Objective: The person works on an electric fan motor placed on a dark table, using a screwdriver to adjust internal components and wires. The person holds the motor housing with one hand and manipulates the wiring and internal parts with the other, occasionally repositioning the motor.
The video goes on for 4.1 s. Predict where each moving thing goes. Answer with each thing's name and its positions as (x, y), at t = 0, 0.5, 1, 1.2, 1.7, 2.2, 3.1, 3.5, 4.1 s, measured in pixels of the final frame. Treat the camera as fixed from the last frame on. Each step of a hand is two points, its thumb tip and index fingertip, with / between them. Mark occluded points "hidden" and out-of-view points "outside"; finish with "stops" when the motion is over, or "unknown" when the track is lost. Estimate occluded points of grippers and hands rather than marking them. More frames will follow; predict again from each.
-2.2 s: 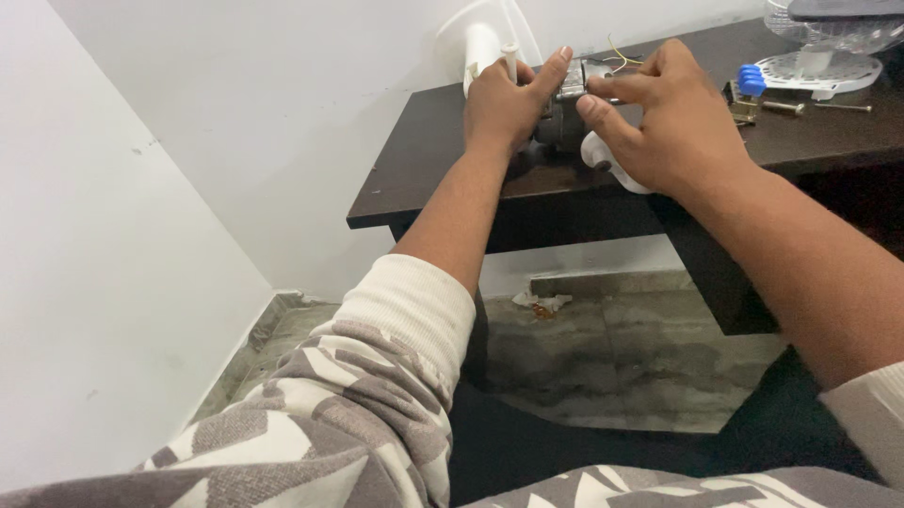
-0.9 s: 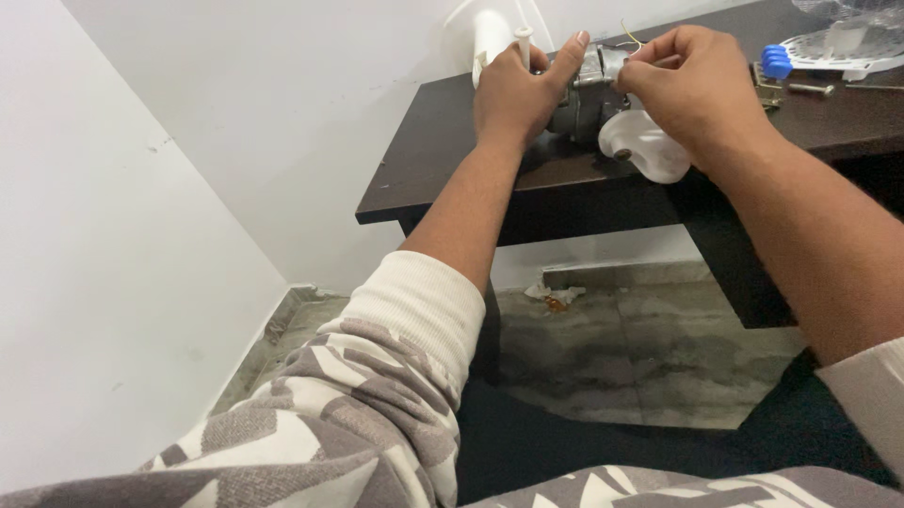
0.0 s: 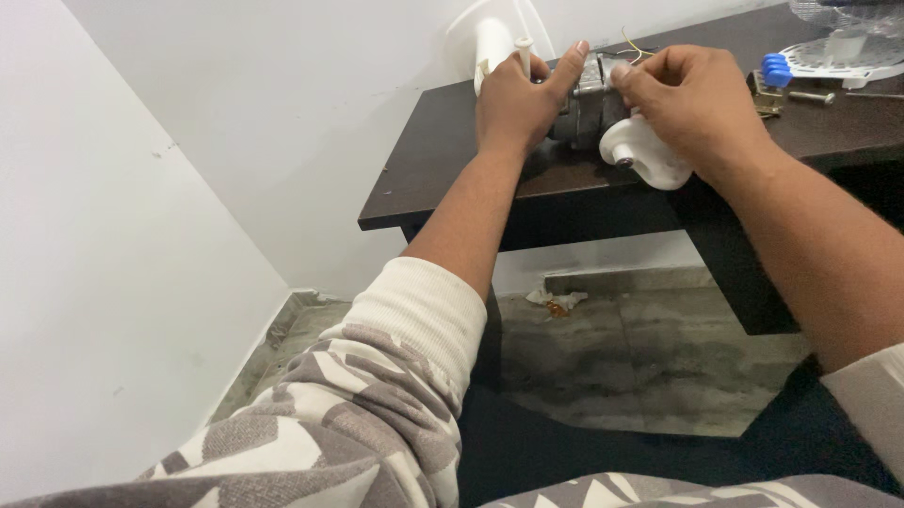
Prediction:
right hand: (620, 79)/(630, 90) (617, 82)/(630, 92) (615, 83)/(628, 88) (617, 87)/(630, 90) (625, 83)/(631, 91) (622, 90)/(630, 92) (620, 89)/(628, 88) (615, 102)/(630, 90) (623, 90)/(623, 75)

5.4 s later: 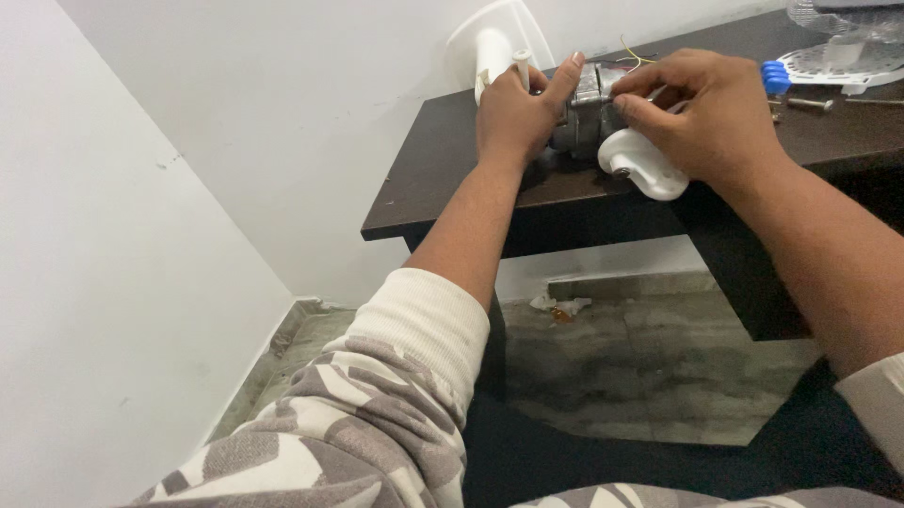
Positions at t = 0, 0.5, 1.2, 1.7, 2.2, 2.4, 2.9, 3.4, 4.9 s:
right hand: (624, 108)/(627, 91) (623, 101)/(623, 91) (626, 109)/(628, 90) (624, 109)/(624, 95) (626, 104)/(628, 93) (627, 93)/(638, 87) (625, 92)/(627, 114) (621, 83)/(631, 105) (623, 90)/(629, 106)

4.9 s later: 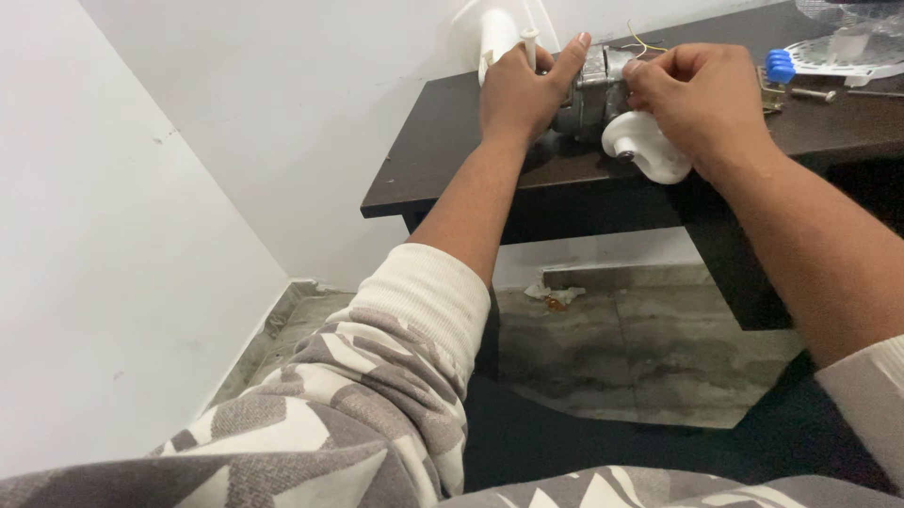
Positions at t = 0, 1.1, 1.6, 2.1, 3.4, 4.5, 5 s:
left hand: (586, 46)/(552, 84) (588, 47)/(558, 82) (588, 45)/(554, 76) (588, 45)/(558, 79) (587, 44)/(553, 77) (595, 48)/(542, 50) (595, 46)/(537, 41)

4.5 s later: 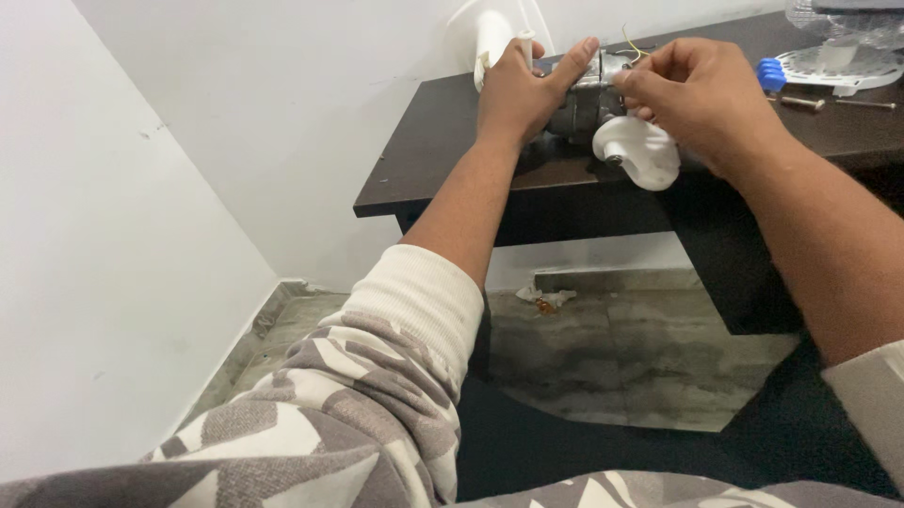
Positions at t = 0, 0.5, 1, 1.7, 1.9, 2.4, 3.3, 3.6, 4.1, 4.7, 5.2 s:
right hand: (623, 78)/(635, 90) (624, 86)/(630, 88) (623, 71)/(628, 107) (628, 76)/(633, 93) (626, 75)/(634, 113) (623, 76)/(632, 106) (626, 84)/(631, 90) (624, 81)/(630, 98) stops

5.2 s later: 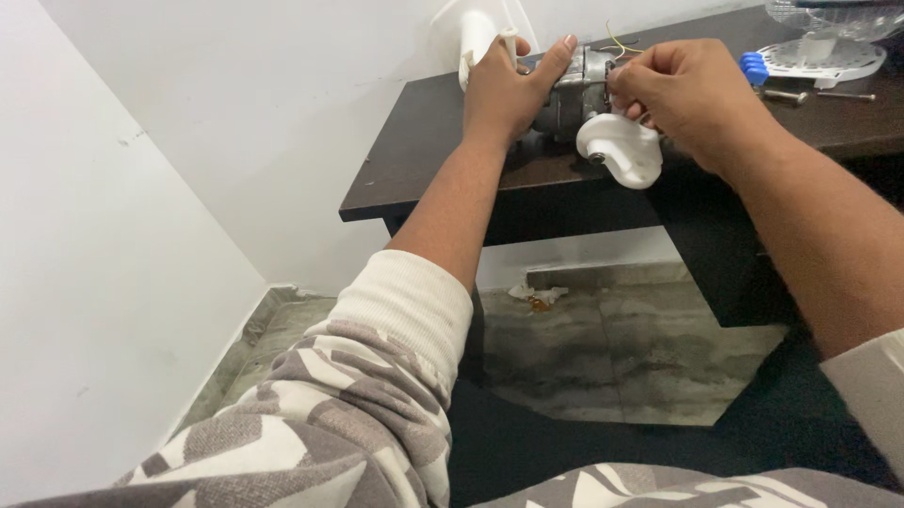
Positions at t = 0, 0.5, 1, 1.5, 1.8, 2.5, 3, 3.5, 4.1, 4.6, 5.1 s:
right hand: (613, 75)/(614, 94) (610, 77)/(616, 86) (608, 76)/(613, 84) (607, 73)/(614, 88) (613, 79)/(620, 84) (608, 66)/(612, 102) (611, 80)/(621, 86) (600, 85)/(610, 96) (596, 84)/(619, 106) (605, 85)/(619, 98) (604, 90)/(619, 88)

